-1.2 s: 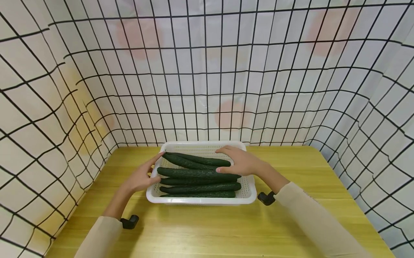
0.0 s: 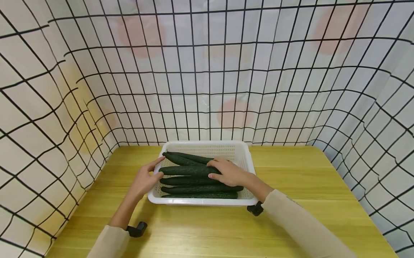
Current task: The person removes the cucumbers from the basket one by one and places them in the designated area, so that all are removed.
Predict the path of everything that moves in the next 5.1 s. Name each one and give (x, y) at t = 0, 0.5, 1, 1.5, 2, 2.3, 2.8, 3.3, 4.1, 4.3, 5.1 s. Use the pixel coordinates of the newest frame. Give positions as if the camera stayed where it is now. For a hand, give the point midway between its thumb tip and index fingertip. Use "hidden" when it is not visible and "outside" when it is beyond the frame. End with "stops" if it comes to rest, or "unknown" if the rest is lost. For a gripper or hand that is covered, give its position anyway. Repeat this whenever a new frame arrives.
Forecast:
dark green cucumber: (201, 171) (202, 168) (215, 160) (249, 150) (276, 150) (287, 151) (290, 158) stops
right hand: (210, 171) (209, 169) (224, 160) (255, 150) (282, 150) (292, 152) (294, 157) (291, 158) (282, 149) (272, 144) (232, 138)

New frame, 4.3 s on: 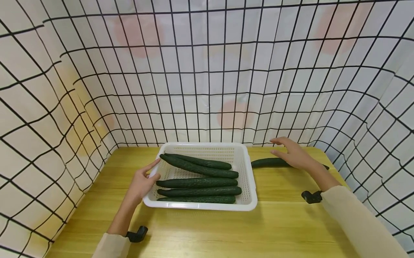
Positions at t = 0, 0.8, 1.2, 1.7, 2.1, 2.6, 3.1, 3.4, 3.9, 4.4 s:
dark green cucumber: (198, 169) (198, 169) (198, 169) (198, 169) (198, 169) (195, 169) (195, 169) (195, 169) (196, 160) (204, 150)
right hand: (273, 145) (232, 139) (214, 143) (204, 153) (202, 163) (202, 170) (201, 170) (200, 170) (199, 158) (209, 150)

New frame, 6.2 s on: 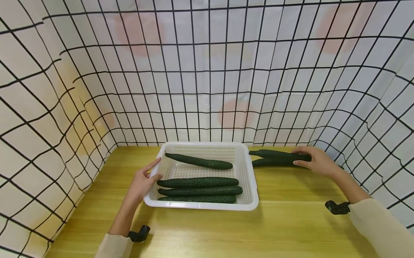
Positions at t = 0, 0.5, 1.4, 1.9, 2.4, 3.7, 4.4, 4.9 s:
dark green cucumber: (294, 157) (297, 165) (294, 168) (293, 172) stops
right hand: (294, 157) (292, 166) (286, 166) (276, 153) (255, 144) (211, 148) (206, 161) (208, 168)

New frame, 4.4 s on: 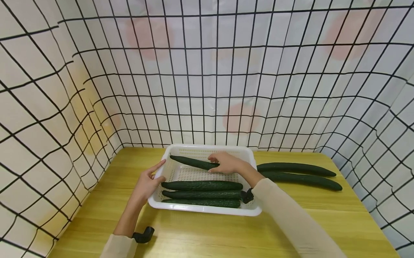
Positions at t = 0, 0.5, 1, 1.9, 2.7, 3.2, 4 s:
dark green cucumber: (203, 165) (206, 171) (208, 168) (212, 155) (241, 155) (264, 155) (300, 173)
right hand: (211, 164) (212, 172) (215, 169) (223, 156) (253, 155) (276, 157) (311, 174)

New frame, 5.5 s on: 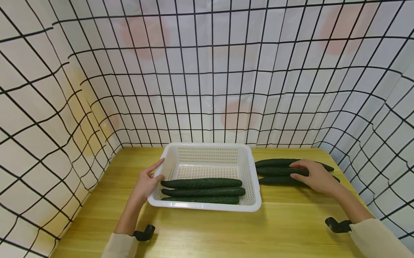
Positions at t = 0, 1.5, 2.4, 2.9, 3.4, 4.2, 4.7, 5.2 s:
dark green cucumber: (201, 183) (201, 183) (201, 183) (202, 184) (202, 180) (207, 163) (228, 157) (259, 158)
right hand: (292, 171) (216, 157) (202, 171) (204, 183) (204, 181) (209, 165) (231, 158) (260, 158)

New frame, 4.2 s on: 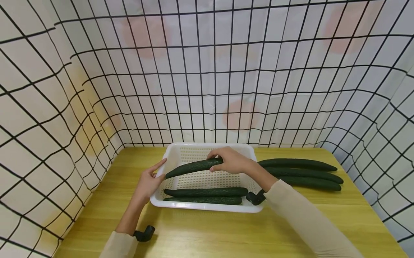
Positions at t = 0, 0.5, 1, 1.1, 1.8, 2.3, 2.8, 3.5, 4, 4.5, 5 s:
dark green cucumber: (210, 163) (231, 157) (262, 158) (268, 159) (308, 171) (311, 184) (310, 188) (309, 193) stops
right hand: (211, 165) (233, 158) (263, 158) (269, 159) (306, 169) (306, 184) (303, 188) (299, 185) (276, 169) (250, 163) (227, 169)

